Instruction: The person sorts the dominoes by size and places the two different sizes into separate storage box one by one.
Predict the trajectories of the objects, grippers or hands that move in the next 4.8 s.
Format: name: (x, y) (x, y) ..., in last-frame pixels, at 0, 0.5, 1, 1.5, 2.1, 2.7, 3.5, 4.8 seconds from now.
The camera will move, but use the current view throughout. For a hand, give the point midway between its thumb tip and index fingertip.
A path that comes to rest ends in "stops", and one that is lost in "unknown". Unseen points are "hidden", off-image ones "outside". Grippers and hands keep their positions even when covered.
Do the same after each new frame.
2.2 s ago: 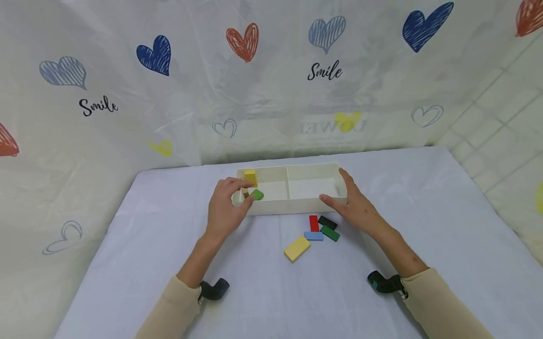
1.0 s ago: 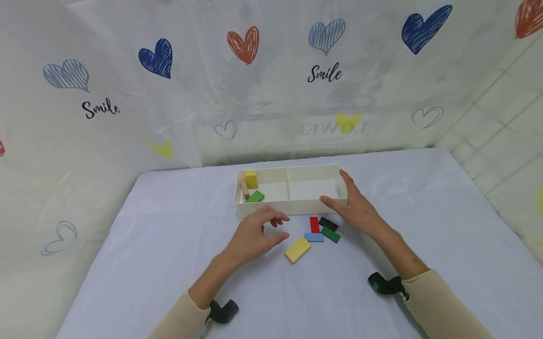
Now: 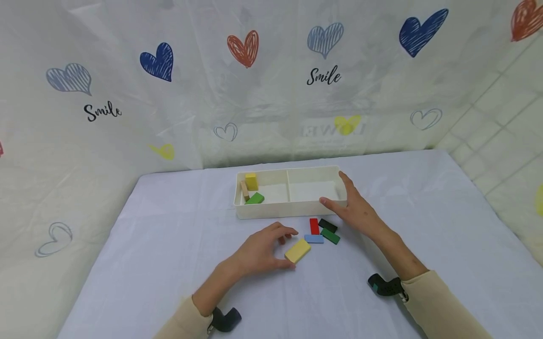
large yellow domino: (298, 250) (297, 247) (296, 244) (291, 227) (275, 200) (268, 189) (273, 192) (273, 192)
left hand: (304, 252) (301, 249) (300, 246) (295, 229) (280, 203) (271, 192) (279, 194) (319, 228)

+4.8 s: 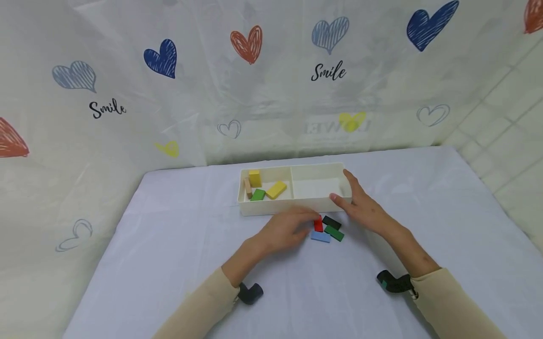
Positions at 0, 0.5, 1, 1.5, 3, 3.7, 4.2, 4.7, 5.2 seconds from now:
small red domino: (318, 224) (317, 224) (311, 224) (305, 227) (304, 190) (304, 186) (302, 189) (301, 193) (299, 196)
left hand: (323, 226) (324, 229) (320, 230) (317, 233) (315, 193) (315, 186) (314, 188) (321, 203) (328, 222)

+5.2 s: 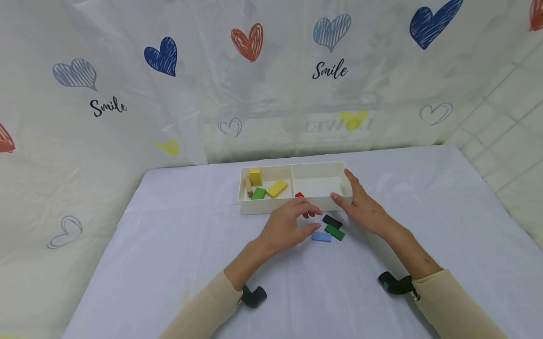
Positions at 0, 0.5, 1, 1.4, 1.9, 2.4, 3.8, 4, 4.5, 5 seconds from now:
small light blue domino: (322, 236) (322, 236) (321, 237) (320, 234) (320, 209) (313, 189) hidden hidden hidden hidden
left hand: (328, 222) (328, 238) (327, 238) (327, 233) (324, 211) (317, 191) (326, 203) (333, 216) (337, 234) (338, 234)

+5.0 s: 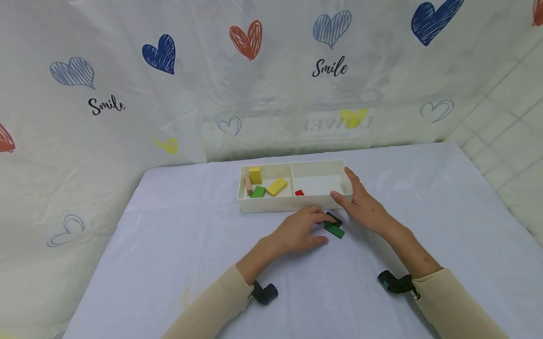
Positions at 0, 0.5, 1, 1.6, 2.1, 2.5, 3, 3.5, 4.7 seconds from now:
small dark green domino: (334, 231) (336, 233) (335, 233) (328, 224) (323, 209) (317, 192) (314, 185) (312, 192) (312, 192)
left hand: (338, 233) (340, 233) (339, 234) (332, 227) (327, 212) (322, 196) (317, 188) (316, 188) (341, 219)

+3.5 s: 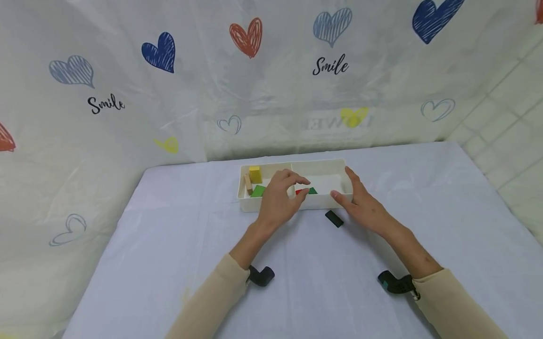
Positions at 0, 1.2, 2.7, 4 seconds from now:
small black domino: (334, 218) (334, 218) (324, 214) (316, 192)
left hand: (316, 187) (341, 218) (331, 216) unknown

